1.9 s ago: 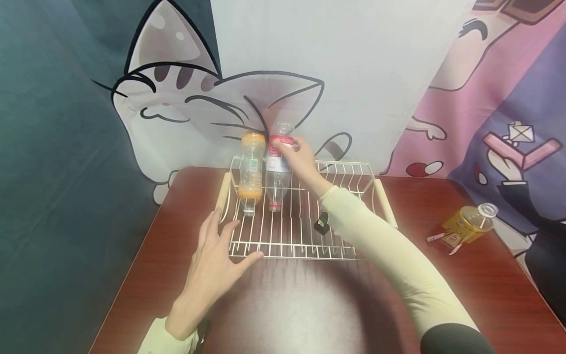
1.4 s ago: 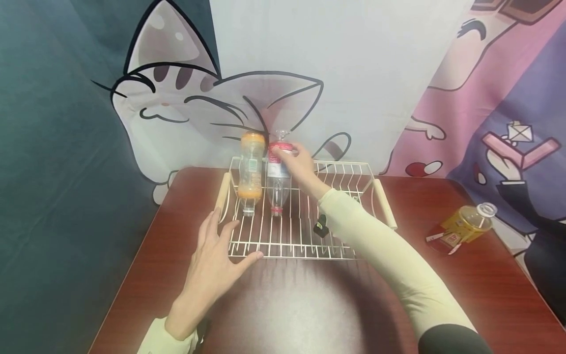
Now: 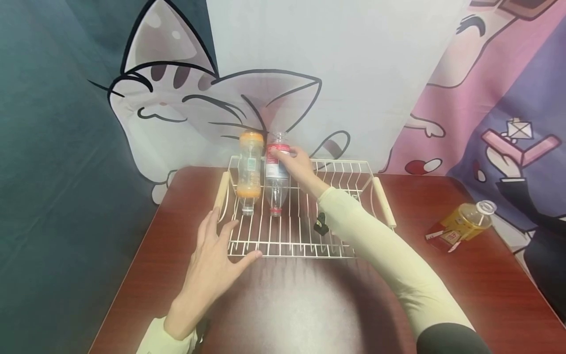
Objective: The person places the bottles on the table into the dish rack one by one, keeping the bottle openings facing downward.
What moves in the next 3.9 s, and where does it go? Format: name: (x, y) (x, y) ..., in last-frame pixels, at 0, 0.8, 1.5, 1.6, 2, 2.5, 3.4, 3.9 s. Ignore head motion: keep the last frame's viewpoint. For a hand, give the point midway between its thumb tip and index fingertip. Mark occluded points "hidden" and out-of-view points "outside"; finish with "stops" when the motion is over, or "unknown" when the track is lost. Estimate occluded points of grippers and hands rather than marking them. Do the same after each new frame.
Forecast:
left hand: (248, 237) (245, 233) (241, 222) stops
right hand: (278, 150) (289, 143) (332, 150) (343, 155) (391, 182) (449, 217) (467, 229) (460, 231)

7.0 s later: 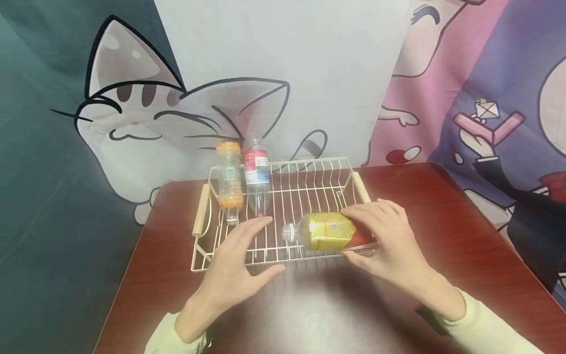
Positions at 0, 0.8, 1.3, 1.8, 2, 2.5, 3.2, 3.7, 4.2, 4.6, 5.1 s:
bottle with yellow and red label: (331, 232) (307, 252) (306, 255) (301, 243) (301, 241) (299, 234) (299, 232) (301, 220) (320, 178) (321, 158) (306, 155)
left hand: (277, 245) (297, 259) (295, 261) (284, 255) (283, 253) (283, 252) (286, 252) (267, 250) (221, 243) (216, 240) (215, 240)
right hand: (344, 231) (318, 253) (317, 256) (328, 223) (340, 213) (327, 215) (317, 211) (314, 197) (333, 153) (329, 129) (311, 125)

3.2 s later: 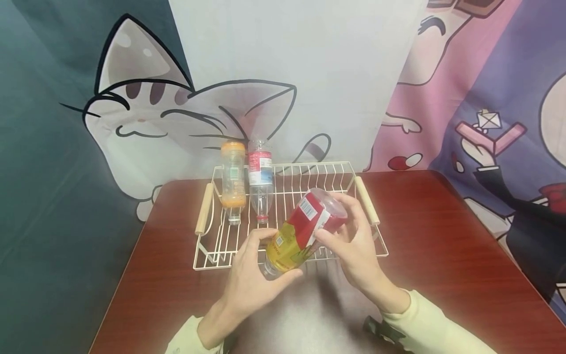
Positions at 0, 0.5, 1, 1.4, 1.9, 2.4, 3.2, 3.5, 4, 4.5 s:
bottle with yellow and red label: (302, 233) (305, 221) (325, 181) (326, 161) (311, 157) (298, 170) (291, 185) stops
left hand: (289, 252) (271, 251) (224, 242) (219, 239) stops
right hand: (321, 213) (319, 199) (338, 156) (335, 133) (317, 128) (301, 140) (291, 159) (290, 161) (286, 162) (285, 163)

